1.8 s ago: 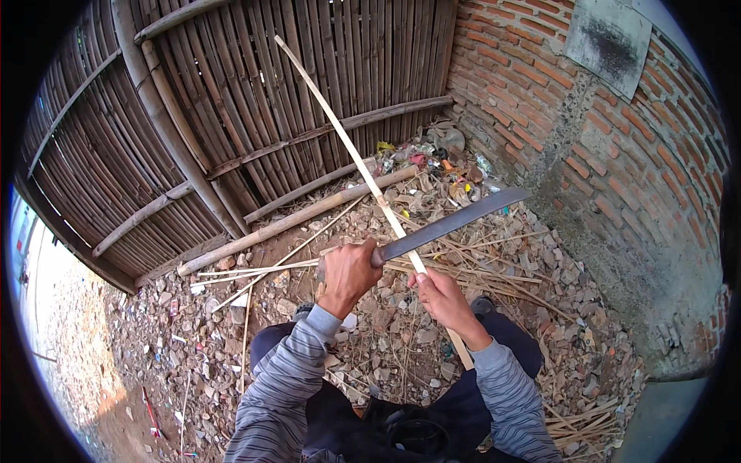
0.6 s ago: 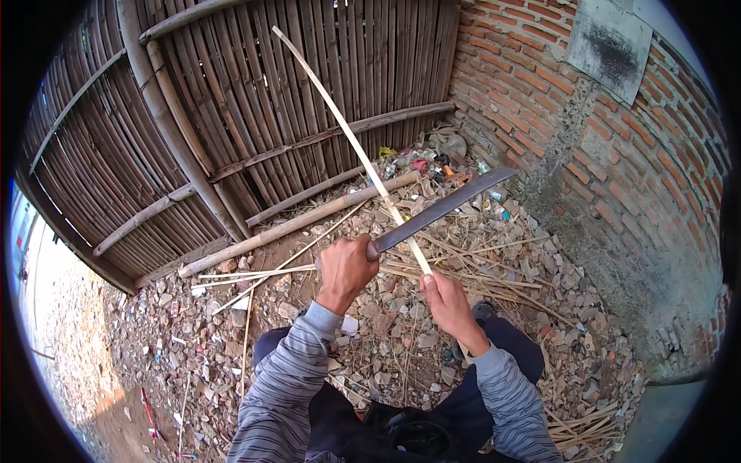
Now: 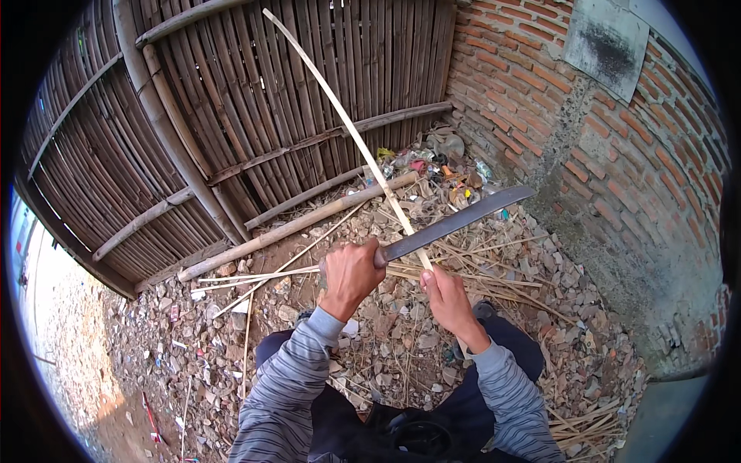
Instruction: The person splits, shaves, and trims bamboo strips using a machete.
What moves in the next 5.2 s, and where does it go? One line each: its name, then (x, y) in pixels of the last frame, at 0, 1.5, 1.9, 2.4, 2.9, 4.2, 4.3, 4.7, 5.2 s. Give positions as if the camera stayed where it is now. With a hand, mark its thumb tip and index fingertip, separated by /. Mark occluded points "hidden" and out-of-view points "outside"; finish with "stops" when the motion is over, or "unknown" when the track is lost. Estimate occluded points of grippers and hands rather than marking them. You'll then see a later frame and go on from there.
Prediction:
machete: (435, 231) (445, 238) (337, 166) (413, 225) (402, 213) (402, 209) (401, 209) (397, 209) (422, 230)
long thin bamboo strip: (373, 166) (371, 171) (364, 179) (374, 178) (362, 186) (333, 204) (331, 206) (332, 208) (350, 191)
left hand: (374, 258)/(370, 255) (379, 256)/(376, 251) (302, 220)/(299, 219) (348, 257)/(347, 252) (346, 251)/(344, 248) (339, 248)/(339, 246) (339, 249)/(337, 247) (338, 249)/(336, 247) (354, 258)/(350, 255)
right hand: (428, 272)/(426, 283) (429, 275)/(427, 282) (435, 289)/(436, 296) (439, 280)/(438, 288) (433, 283)/(437, 287) (445, 290)/(427, 261) (444, 290)/(424, 262) (439, 291)/(430, 262) (428, 286)/(422, 276)

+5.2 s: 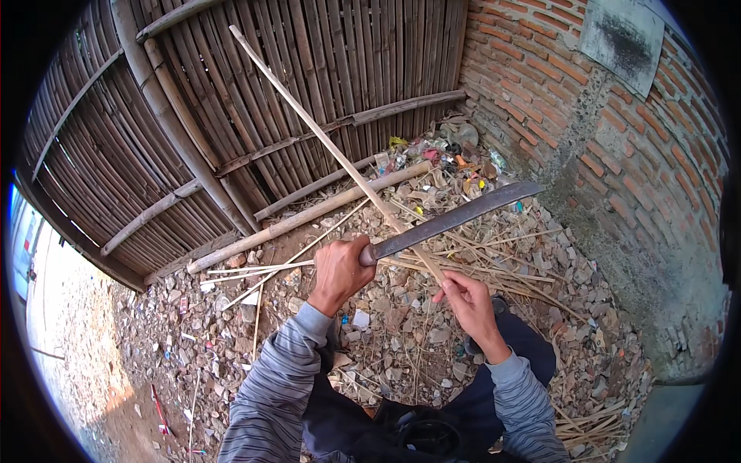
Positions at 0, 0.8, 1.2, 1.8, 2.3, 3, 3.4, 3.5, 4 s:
machete: (438, 226) (420, 198) (432, 205) (447, 222) (452, 228) (454, 226) (440, 212) (438, 214) (455, 226)
long thin bamboo strip: (362, 183) (361, 180) (385, 178) (393, 175) (396, 175) (399, 173) (384, 177) (385, 181) (394, 176)
left hand: (366, 254)/(362, 250) (361, 242)/(359, 239) (372, 248)/(368, 249) (380, 254)/(378, 251) (380, 256)/(377, 252) (382, 254)/(378, 253) (374, 249)/(372, 244) (373, 249)/(372, 243) (382, 254)/(379, 252)
right hand: (443, 284)/(437, 273) (441, 286)/(426, 279) (440, 273)/(421, 268) (443, 268)/(424, 265) (448, 275)/(430, 272) (445, 268)/(427, 264) (442, 274)/(426, 269) (442, 275)/(427, 269) (447, 271)/(435, 263)

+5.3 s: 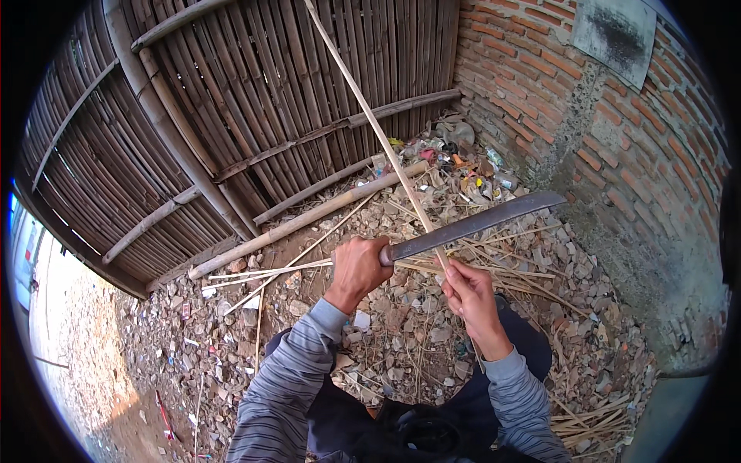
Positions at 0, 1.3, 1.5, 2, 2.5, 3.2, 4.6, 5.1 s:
machete: (457, 229) (467, 203) (441, 192) (432, 182) (429, 169) (461, 200) (427, 173) (413, 165)
long thin bamboo strip: (399, 170) (383, 159) (348, 166) (337, 153) (361, 140) (379, 140) (361, 149) (353, 152)
left hand: (385, 255)/(383, 250) (389, 246)/(384, 241) (375, 242)/(370, 238) (368, 237)/(363, 231) (371, 239)/(369, 226) (385, 248)/(383, 233) (371, 241)/(368, 231) (367, 237)/(365, 226)
right hand: (449, 271)/(436, 262) (435, 249)/(421, 250) (428, 263)/(416, 264) (423, 246)/(411, 250) (434, 235)/(419, 242) (445, 241)/(431, 247) (439, 253)/(425, 257) (435, 262)/(423, 265)

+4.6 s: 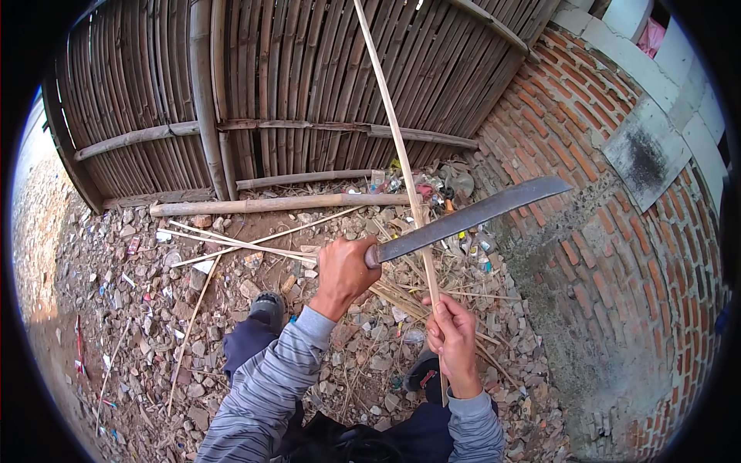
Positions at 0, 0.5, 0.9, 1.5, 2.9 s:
machete: (454, 222) (444, 209) (445, 218) (446, 228) (461, 254)
long thin bamboo strip: (408, 174) (397, 173) (408, 171) (400, 176) (397, 184)
left hand: (374, 263)/(375, 253) (372, 258)/(373, 247) (368, 258)/(371, 249) (368, 261)/(368, 253) (380, 276)/(380, 270)
right hand: (442, 301)/(426, 299) (436, 308)/(421, 306) (439, 301)/(423, 299) (434, 305)/(419, 303) (427, 287)/(409, 290)

